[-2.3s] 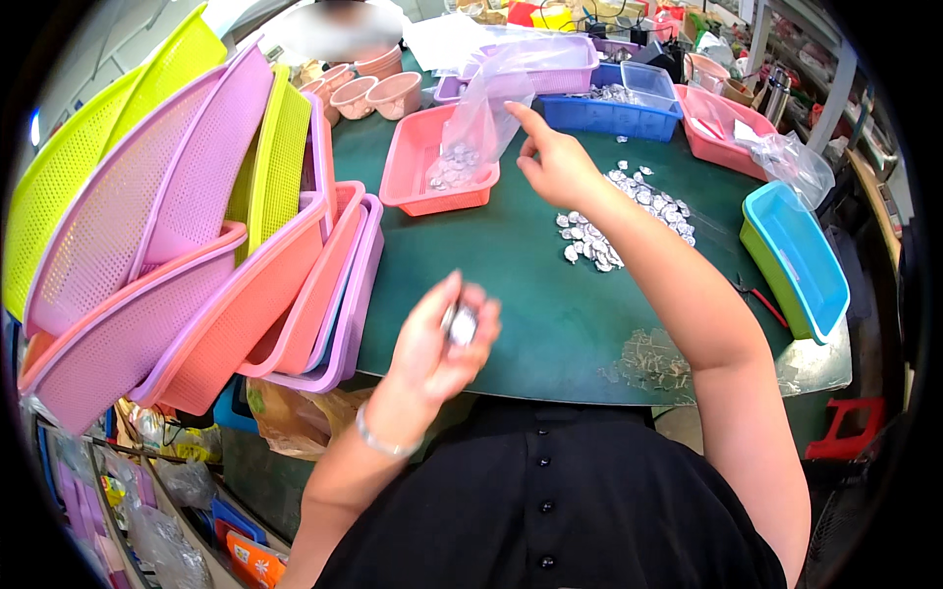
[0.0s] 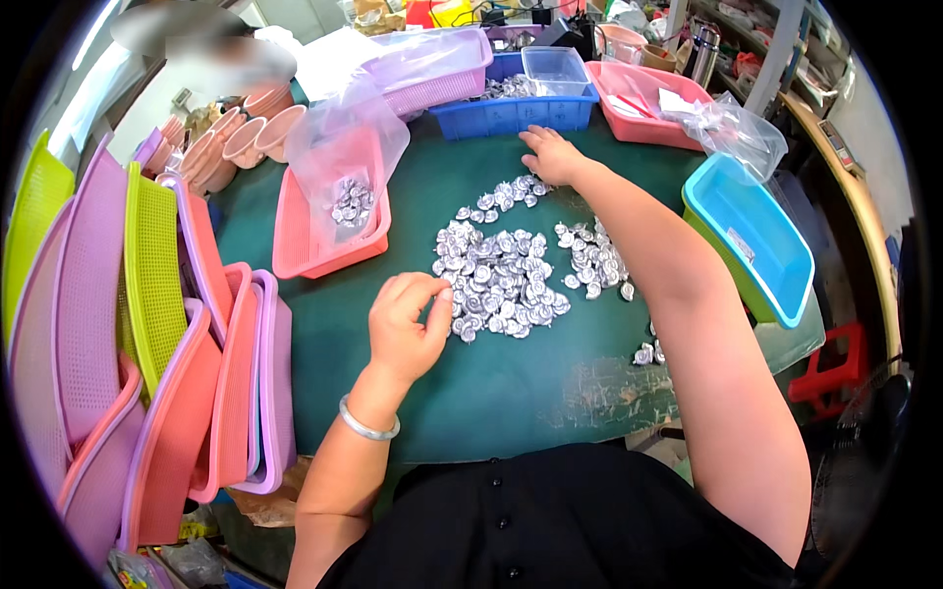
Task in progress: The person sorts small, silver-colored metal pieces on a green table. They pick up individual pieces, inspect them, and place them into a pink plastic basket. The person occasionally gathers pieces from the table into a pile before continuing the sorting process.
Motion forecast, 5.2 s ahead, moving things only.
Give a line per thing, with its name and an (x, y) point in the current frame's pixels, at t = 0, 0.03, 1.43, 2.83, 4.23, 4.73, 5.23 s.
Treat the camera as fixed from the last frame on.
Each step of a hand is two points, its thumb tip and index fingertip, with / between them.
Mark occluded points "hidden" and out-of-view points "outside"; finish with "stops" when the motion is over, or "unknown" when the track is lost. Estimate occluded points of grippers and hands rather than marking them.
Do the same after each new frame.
silver metal piece: hidden hidden hidden (486, 308) (453, 316) hidden hidden
left hand: (443, 291)/(442, 288) (447, 292)/(446, 288) (446, 294)/(450, 284) (468, 308)/(476, 305) (447, 295)/(460, 296) (477, 321)/(485, 330) (473, 317)/(478, 319)
right hand: (523, 161)/(522, 135) (521, 160)/(520, 134) (514, 307)/(489, 279) (501, 309)/(494, 272) (509, 337)/(481, 304) (501, 323)/(488, 273) (509, 314)/(494, 263)

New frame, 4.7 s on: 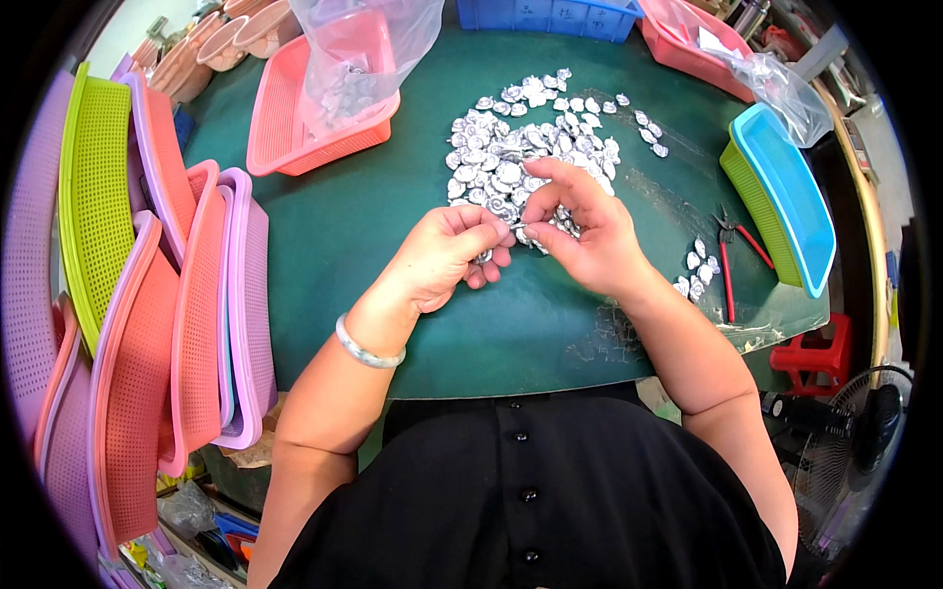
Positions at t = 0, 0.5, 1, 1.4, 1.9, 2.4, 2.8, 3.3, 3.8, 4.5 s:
silver metal piece: (517, 228) (517, 218) (469, 235) hidden hidden hidden hidden hidden hidden hidden
silver metal piece: hidden hidden hidden (523, 210) (519, 219) (508, 214) (469, 233) hidden hidden hidden
silver metal piece: hidden hidden hidden hidden hidden hidden hidden (526, 232) (515, 220) (513, 218)
left hand: (501, 226)/(508, 238) (497, 221)/(502, 224) (475, 205)/(479, 209) (504, 214)/(513, 225) (500, 221)/(504, 226) (488, 215)/(490, 213) (476, 208)/(485, 203) (513, 224)/(514, 229) (497, 211)/(501, 224) (496, 215)/(509, 203)
right hand: (532, 231)/(526, 168) (541, 221)/(533, 157) (545, 207)/(523, 165) (541, 201)/(539, 159) (539, 212)/(532, 164) (551, 224)/(529, 176) (556, 225)/(518, 194) (535, 230)/(514, 179) (538, 219)/(523, 175) (540, 215)/(534, 155)

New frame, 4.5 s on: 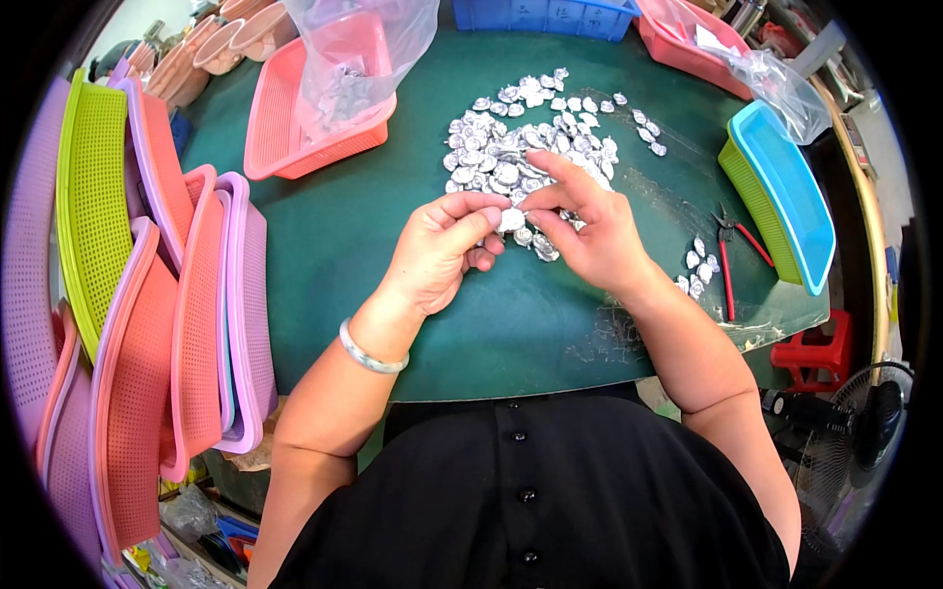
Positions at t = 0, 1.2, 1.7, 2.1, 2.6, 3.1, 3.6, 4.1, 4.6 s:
silver metal piece: (547, 250) (547, 250) (547, 250) (547, 250) (547, 250) (547, 250) (547, 250) (529, 244) (525, 226)
handful of silver metal pieces: hidden hidden (474, 226) (479, 237) (479, 257) hidden hidden hidden hidden
left hand: (494, 217)/(507, 204) (500, 218)/(502, 225) (502, 226)/(506, 210) (492, 222)/(504, 208) (502, 226)/(509, 219) (501, 229)/(504, 231) (509, 236)/(514, 235) (516, 240)/(518, 242) (511, 227)/(514, 234)
right hand: (538, 216)/(532, 155) (543, 211)/(533, 159) (539, 218)/(532, 150) (553, 251)/(526, 190) (550, 227)/(535, 170) (626, 226)/(601, 196) (564, 269)/(537, 225) (537, 238)/(527, 182) (554, 217)/(541, 178)

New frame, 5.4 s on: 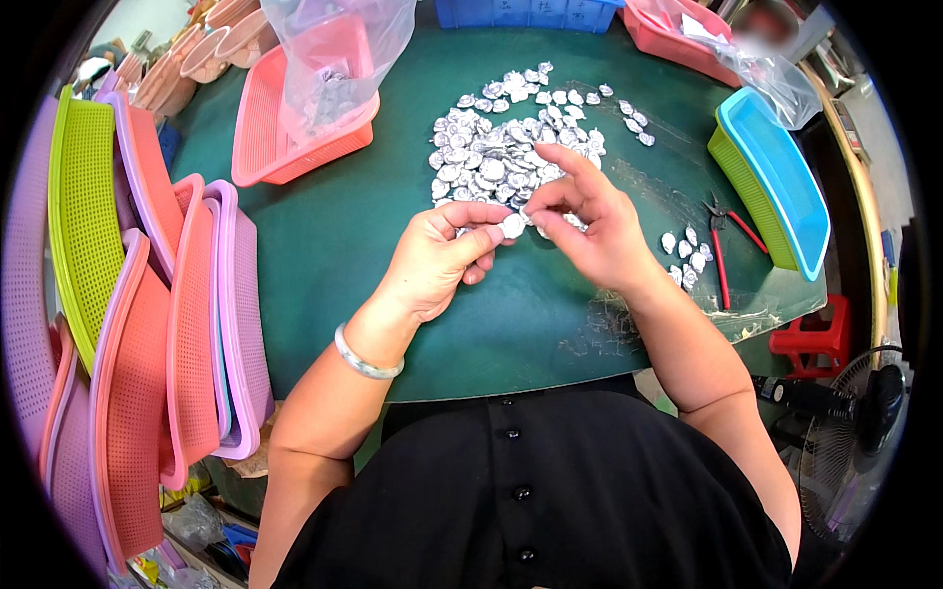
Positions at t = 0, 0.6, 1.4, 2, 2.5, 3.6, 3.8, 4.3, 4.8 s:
silver metal piece: hidden hidden (531, 213) (514, 223) (514, 229) hidden hidden hidden hidden
left hand: (495, 231)/(506, 215) (490, 224)/(504, 218) (482, 214)/(494, 221) (499, 224)/(503, 225) (503, 232)/(510, 214) (507, 229)/(513, 225) (514, 229)/(517, 232) (502, 225)/(509, 225) (502, 229)/(510, 219)
right hand: (543, 213)/(541, 152) (565, 204)/(550, 153) (545, 224)/(531, 152) (541, 225)/(534, 153) (545, 217)/(540, 146) (553, 211)/(545, 155) (537, 227)/(525, 169) stops

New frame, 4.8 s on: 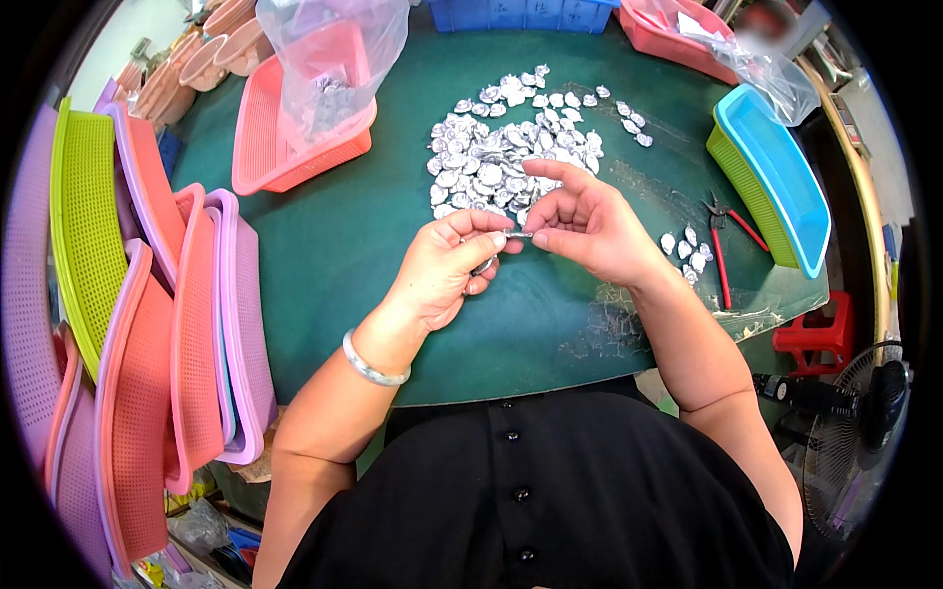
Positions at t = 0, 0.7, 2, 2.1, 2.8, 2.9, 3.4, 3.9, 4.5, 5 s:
handful of silver metal pieces: (482, 267) (459, 259) hidden hidden hidden hidden hidden hidden hidden hidden
left hand: (501, 234)/(508, 224) (476, 216)/(491, 214) (497, 224)/(502, 215) (498, 224)/(502, 215) (496, 234)/(500, 218) (492, 233)/(495, 217) (506, 240)/(512, 237) (506, 238)/(512, 248) (502, 245)/(505, 237) (500, 243)/(503, 236)
right hand: (538, 238)/(525, 171) outside (562, 223)/(537, 177) (560, 224)/(535, 179) (541, 246)/(519, 193) (527, 249)/(506, 198) (541, 222)/(534, 176) (544, 227)/(532, 189) unknown

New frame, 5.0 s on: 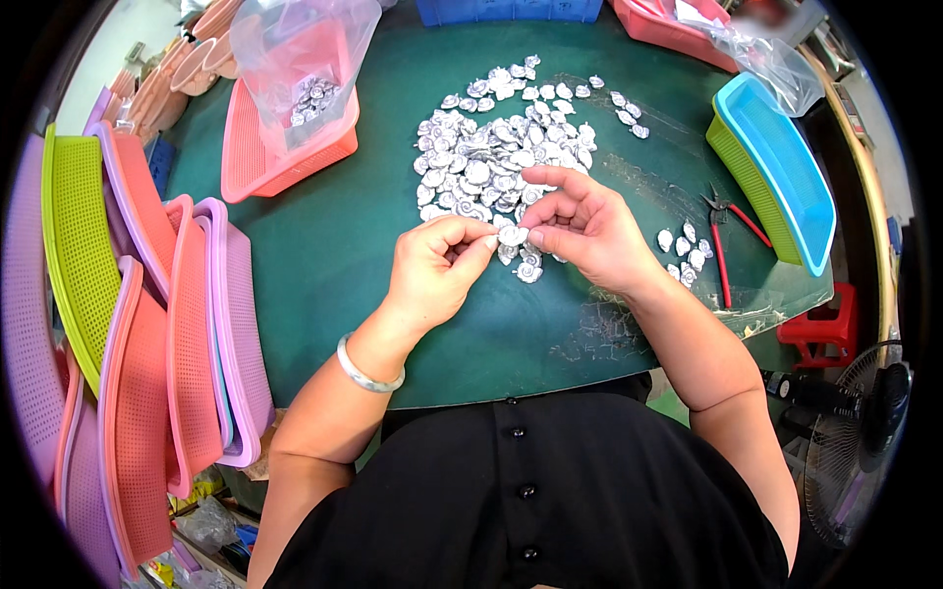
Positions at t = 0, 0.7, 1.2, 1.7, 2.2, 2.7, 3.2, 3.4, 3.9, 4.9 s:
left hand: (489, 243)/(493, 235) (487, 240)/(496, 226) (500, 253)/(508, 213) (504, 257)/(509, 212) (494, 238)/(502, 235) (501, 247)/(500, 240) (505, 256)/(505, 250) (508, 257)/(510, 254) (508, 254)/(517, 262) (503, 247)/(521, 219)
right hand: (534, 235)/(523, 179) (531, 247)/(519, 182) (525, 253)/(513, 185) (524, 255)/(511, 188) (526, 250)/(512, 185) (526, 241)/(515, 183) (527, 238)/(526, 169) (528, 241)/(527, 168) (527, 246)/(526, 165) (532, 241)/(536, 159)

